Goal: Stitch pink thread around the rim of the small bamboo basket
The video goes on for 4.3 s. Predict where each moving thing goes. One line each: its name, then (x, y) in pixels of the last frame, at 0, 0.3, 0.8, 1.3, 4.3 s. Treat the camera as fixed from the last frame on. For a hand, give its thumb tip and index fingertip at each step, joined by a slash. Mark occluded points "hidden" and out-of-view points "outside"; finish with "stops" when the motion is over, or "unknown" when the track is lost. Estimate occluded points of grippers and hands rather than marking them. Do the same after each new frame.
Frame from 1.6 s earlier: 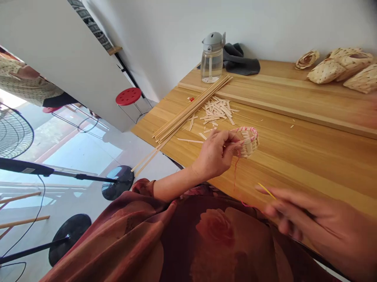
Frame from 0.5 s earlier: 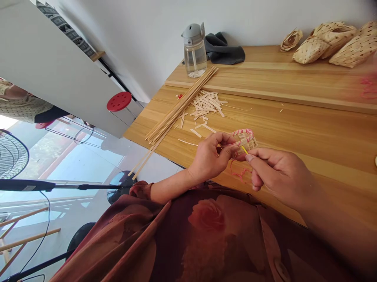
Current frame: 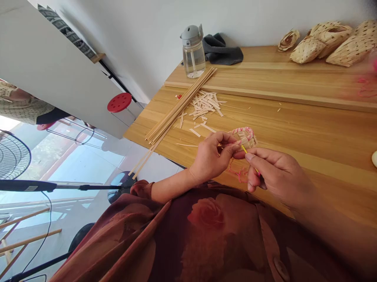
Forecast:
small woven bamboo basket: (243, 141) (243, 139) (255, 140) (272, 149) (252, 157)
yellow plastic needle: (246, 151) (246, 152) (260, 165) hidden hidden
pink thread: (239, 172) (240, 173) (250, 185) hidden hidden
left hand: (239, 144)/(234, 145) (239, 144)/(234, 145) (247, 167)/(258, 167) (258, 186)/(256, 186) (252, 186)/(246, 184)
right hand: (243, 153)/(237, 161) (242, 154)/(237, 162) (259, 169)/(253, 180) (264, 179)/(268, 199) unknown

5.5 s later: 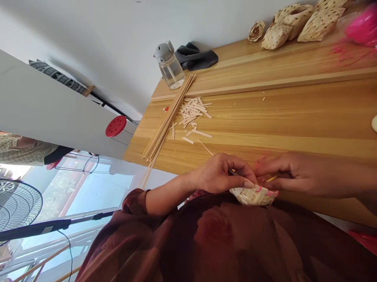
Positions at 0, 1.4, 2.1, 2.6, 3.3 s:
small woven bamboo basket: (254, 195) (260, 198) (261, 198) (258, 197) (262, 198)
yellow plastic needle: (272, 179) (267, 162) (264, 162) (267, 161) (270, 164)
left hand: (259, 189)/(256, 189) (253, 192)/(259, 191) (258, 196)/(257, 196) (257, 191)/(261, 193) (257, 192)/(259, 191)
right hand: (263, 180)/(268, 184) (247, 164)/(264, 180) stops

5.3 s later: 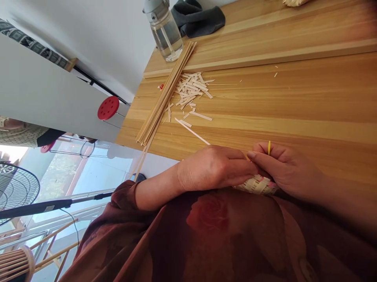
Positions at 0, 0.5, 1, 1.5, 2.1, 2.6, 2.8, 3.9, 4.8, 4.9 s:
small woven bamboo basket: (257, 185) (258, 179) (259, 181) (252, 182) (254, 184) (260, 133) (259, 130) (227, 114) (244, 129) (243, 128)
yellow plastic needle: hidden (268, 143) (273, 147) (280, 152) (281, 160) (267, 175) (257, 170) hidden (247, 135) (246, 135)
pink thread: hidden hidden hidden (255, 167) hidden hidden hidden hidden (250, 154) (250, 154)
left hand: (251, 176)/(257, 180) (255, 169)/(257, 170) (254, 171)/(257, 175) (252, 171)/(248, 170) (252, 173)/(252, 176) (248, 144)/(256, 142) (249, 141)/(255, 139) (229, 123)/(222, 123) (251, 133)/(232, 128) (252, 133)/(232, 129)

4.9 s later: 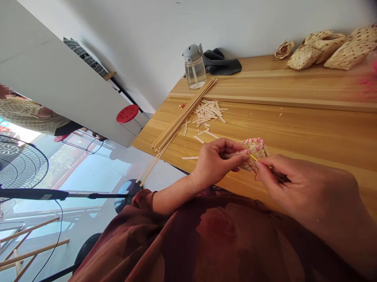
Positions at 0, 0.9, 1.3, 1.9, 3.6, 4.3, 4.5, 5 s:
small woven bamboo basket: (252, 152) (249, 138) (266, 142) (255, 145) (259, 207) (263, 208) (262, 211) (256, 208)
yellow plastic needle: (254, 158) (257, 160) (255, 158) (253, 156) (303, 146) (284, 183) (275, 199) (278, 177)
pink thread: (256, 175) (251, 190) (248, 198) (247, 188) (278, 176) (270, 192) hidden hidden
left hand: (260, 157)/(242, 152) (252, 157)/(248, 156) (254, 179)/(264, 179) (248, 174)/(255, 171) (265, 212)/(266, 206) (268, 208)/(267, 205) (269, 210)/(267, 206) (267, 211)/(267, 205)
right hand: (263, 166)/(267, 176) (259, 164)/(261, 171) (261, 171)/(271, 189) (252, 173)/(253, 181) (283, 162)/(311, 154) (266, 186)/(265, 189) (267, 210)/(276, 217) (253, 190)/(283, 195)

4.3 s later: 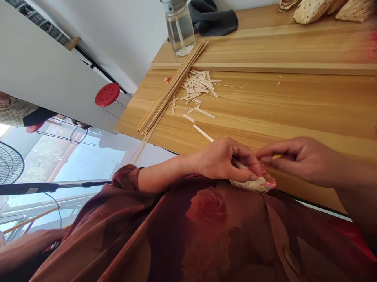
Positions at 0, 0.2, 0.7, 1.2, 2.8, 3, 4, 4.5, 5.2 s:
small woven bamboo basket: (254, 183) (254, 186) (248, 183) (251, 187) (270, 158) (249, 171) (247, 179) (261, 129) (247, 124)
yellow plastic needle: (277, 157) (267, 173) (272, 151) (280, 166) (290, 239) (282, 220) (260, 167) (240, 169) (256, 147)
pink thread: (262, 167) hidden hidden hidden (276, 153) hidden hidden (264, 137) (239, 147)
left hand: (260, 183)/(259, 179) (261, 185)/(258, 181) (258, 186)/(258, 180) (253, 187)/(252, 175) (245, 190)/(248, 185) (244, 177)/(254, 177) (248, 162)/(251, 166) (269, 142)/(250, 137) (253, 127)/(237, 126)
right hand: (259, 161)/(257, 164) (258, 184)/(266, 189) (246, 167)/(275, 169) (249, 174)/(286, 178) (266, 194)/(277, 211) unknown

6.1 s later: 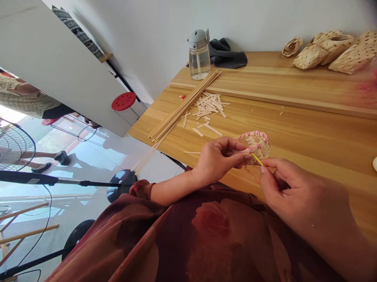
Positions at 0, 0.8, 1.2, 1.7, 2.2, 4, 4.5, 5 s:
small woven bamboo basket: (254, 146) (270, 144) (281, 149) (271, 150) (258, 147) (251, 200) (251, 198) (247, 169)
yellow plastic needle: (257, 160) (265, 173) (264, 170) (263, 167) (250, 157) hidden (296, 145) (287, 270)
pink thread: (249, 172) (247, 192) (255, 197) (251, 190) (247, 183) hidden (263, 167) (259, 189)
left hand: (261, 156)/(244, 152) (258, 174)/(261, 169) (263, 189)/(264, 176) (258, 185)/(261, 175) (247, 171)/(253, 166) (256, 213)/(252, 196) (260, 208)/(250, 192) (251, 165)/(245, 162)
right hand: (267, 169)/(262, 164) (264, 175)/(267, 188) (265, 181)/(268, 196) (263, 174)/(257, 182) (259, 176)/(256, 171) unknown

